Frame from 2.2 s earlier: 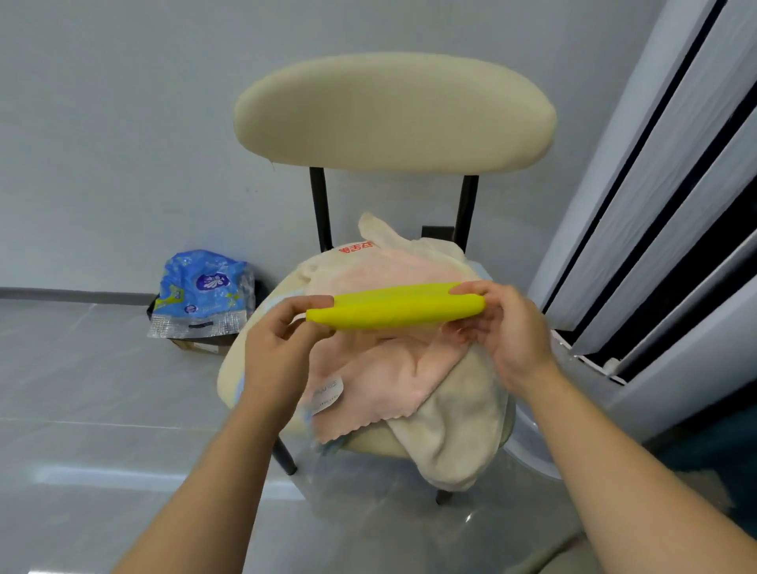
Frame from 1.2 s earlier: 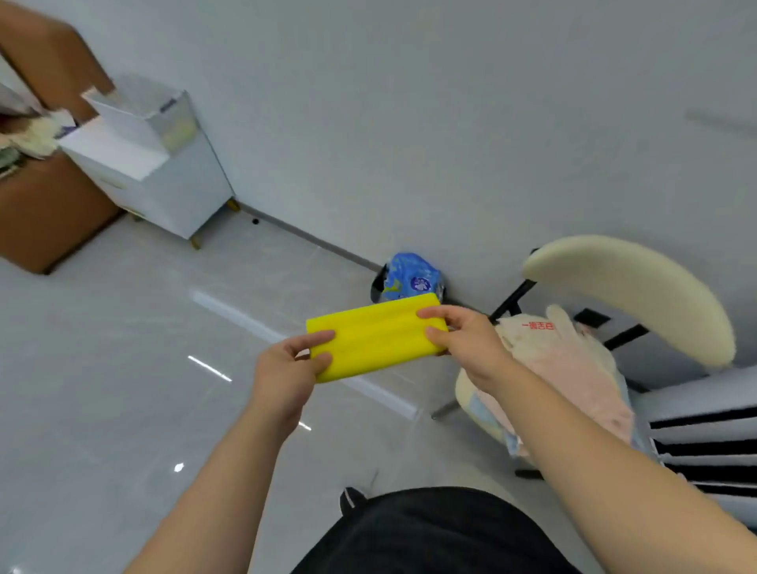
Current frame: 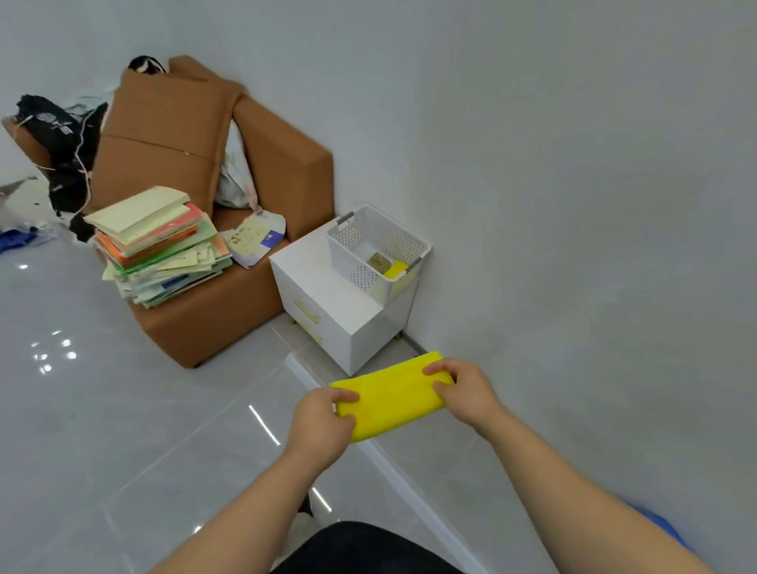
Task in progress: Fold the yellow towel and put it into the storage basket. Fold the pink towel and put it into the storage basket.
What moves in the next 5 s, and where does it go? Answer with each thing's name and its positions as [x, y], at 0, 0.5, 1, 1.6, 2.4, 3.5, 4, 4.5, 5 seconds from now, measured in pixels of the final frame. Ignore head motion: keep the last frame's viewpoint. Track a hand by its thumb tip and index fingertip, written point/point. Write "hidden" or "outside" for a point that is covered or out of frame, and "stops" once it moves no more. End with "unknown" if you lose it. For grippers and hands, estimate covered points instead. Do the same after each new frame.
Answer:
yellow towel: [392, 396] [368, 231] [358, 224] [357, 247] [354, 251] [360, 251] [360, 251] [360, 251] hidden
left hand: [349, 414]/[361, 394] [356, 236]/[350, 236] [352, 241]/[350, 237] [348, 260]/[343, 259] [354, 263]/[346, 260] [348, 218]/[352, 226] [397, 256]/[401, 266] [517, 483]/[520, 500] outside
right hand: [436, 387]/[423, 376] [396, 226]/[385, 226] [371, 224]/[365, 223] [373, 242]/[366, 241] [374, 243]/[367, 240] [391, 229]/[390, 235] [430, 269]/[426, 274] [555, 551]/[548, 541] outside

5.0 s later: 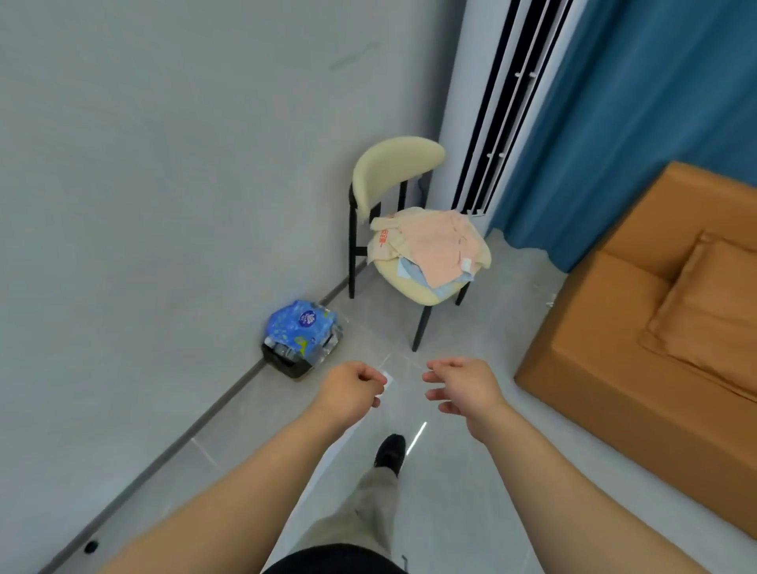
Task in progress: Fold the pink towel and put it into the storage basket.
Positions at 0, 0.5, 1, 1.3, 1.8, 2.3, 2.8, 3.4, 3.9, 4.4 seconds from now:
pink towel: [438, 245] [438, 245] [438, 245] [438, 245] [440, 242] [452, 235] [450, 237] stops
left hand: [376, 387]/[384, 385] [460, 250]/[464, 250] [479, 234]/[481, 235] [489, 241]/[486, 241] [470, 269]/[461, 263] [483, 249]/[482, 253] [479, 245]/[479, 238] [474, 244]/[473, 238] [477, 244]/[481, 245] [479, 249]/[479, 250]
right hand: [438, 366]/[429, 367] [517, 238]/[512, 241] [512, 209]/[507, 209] [503, 219]/[497, 222] [476, 260]/[465, 258] [490, 246]/[484, 233] [488, 237]/[484, 224] [482, 250]/[476, 234] [479, 244]/[473, 234] [474, 241]/[473, 243]

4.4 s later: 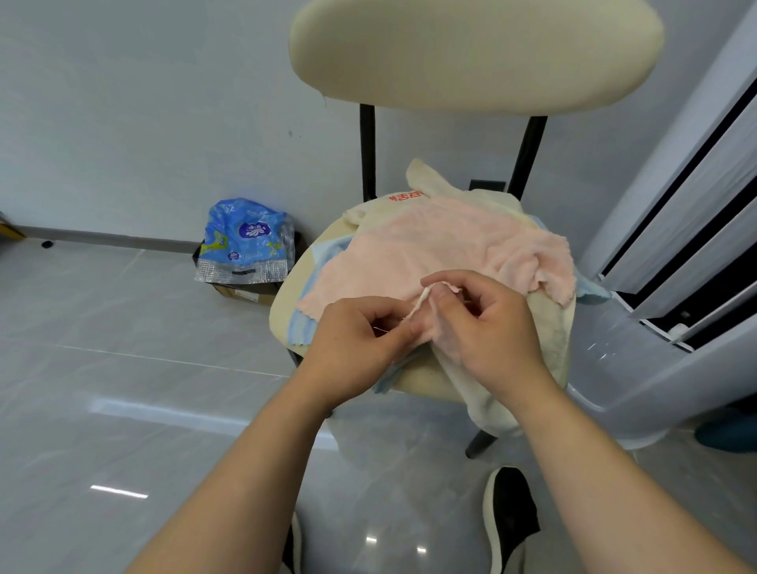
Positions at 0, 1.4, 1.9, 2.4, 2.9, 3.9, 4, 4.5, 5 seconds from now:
pink towel: [438, 252] [436, 271] [438, 269] [445, 269] [460, 268] [469, 262] [469, 261] [475, 253] [450, 202]
left hand: [426, 316]/[429, 322] [334, 306]/[306, 264] [335, 277]/[336, 259] [349, 277]/[353, 277] [392, 253]/[389, 251] [408, 289]/[412, 284] [407, 290]/[406, 279] [394, 263]/[411, 238] [506, 78]/[552, 48]
right hand: [439, 285]/[422, 282] [459, 290]/[449, 284] [420, 317]/[425, 321] [419, 335]/[411, 320] [424, 336]/[444, 341] [448, 300]/[446, 298] [455, 297]/[451, 294] [453, 294]/[449, 282] [560, 286]/[539, 280]

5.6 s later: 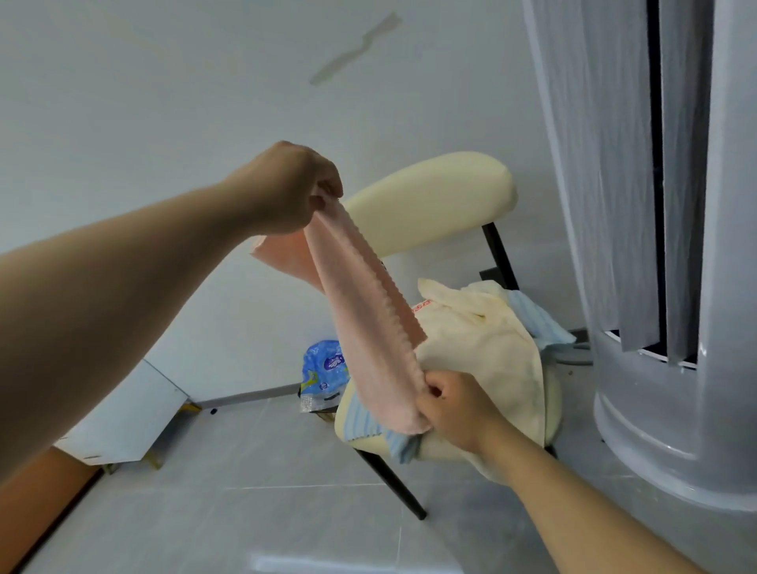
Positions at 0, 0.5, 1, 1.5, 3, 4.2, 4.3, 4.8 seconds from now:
pink towel: [361, 305] [419, 265] [403, 284] [410, 272] [432, 363] [432, 365] [430, 366] [419, 358]
left hand: [317, 193]/[339, 190] [362, 175]/[374, 179] [358, 167]/[370, 165] [352, 165]/[362, 159] [350, 415]/[349, 418] [365, 400]/[361, 408] [356, 394]/[355, 400] [333, 373]/[340, 370]
right hand: [425, 397]/[443, 405] [442, 368]/[427, 356] [453, 347]/[457, 353] [439, 347]/[411, 374] [504, 363]/[509, 358] [502, 371]/[511, 378] [501, 365]/[507, 372] [503, 337]/[499, 331]

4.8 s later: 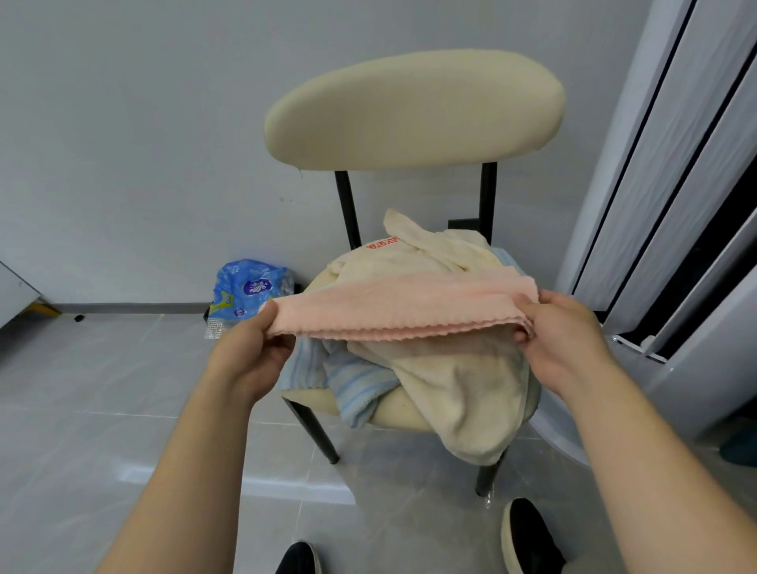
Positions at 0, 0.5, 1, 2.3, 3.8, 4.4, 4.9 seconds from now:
pink towel: [402, 307] [415, 339] [409, 337] [404, 354] outside outside [396, 543]
left hand: [279, 305]/[289, 303] [297, 372]/[320, 343] [308, 344]/[321, 312] [286, 342]/[279, 298] [390, 534]/[360, 428] outside/[396, 509] [310, 512]/[330, 503]
right hand: [513, 300]/[508, 292] [520, 353]/[496, 322] [500, 293]/[493, 279] [530, 299]/[523, 260] [395, 514]/[364, 466] [407, 510]/[384, 488] [444, 497]/[461, 495]

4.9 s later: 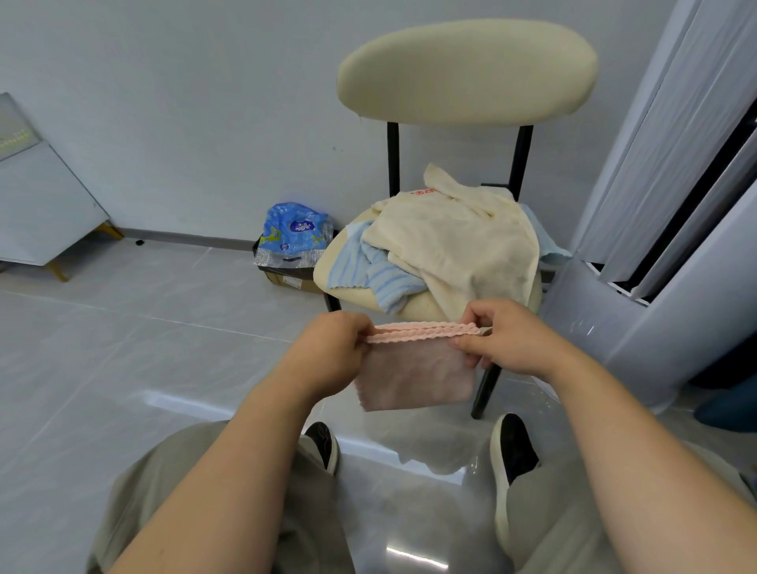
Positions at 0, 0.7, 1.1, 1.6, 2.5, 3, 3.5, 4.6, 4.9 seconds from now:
pink towel: [416, 367] [429, 305] [462, 133] [459, 244] [466, 239] [464, 242] [457, 246] [452, 239] [440, 241]
left hand: [359, 340]/[372, 341] [367, 270]/[371, 265] [400, 144]/[406, 130] [405, 264]/[412, 256] [430, 231]/[433, 229] [426, 217]/[409, 246] [420, 227]/[408, 240] [415, 237]/[416, 222] [403, 242]/[399, 235]
right hand: [454, 342]/[466, 341] [473, 264]/[476, 267] [506, 152]/[513, 145] [496, 278]/[484, 263] [503, 246]/[495, 246] [497, 234]/[502, 255] [495, 244]/[507, 252] [491, 244]/[480, 227] [481, 249]/[477, 236]

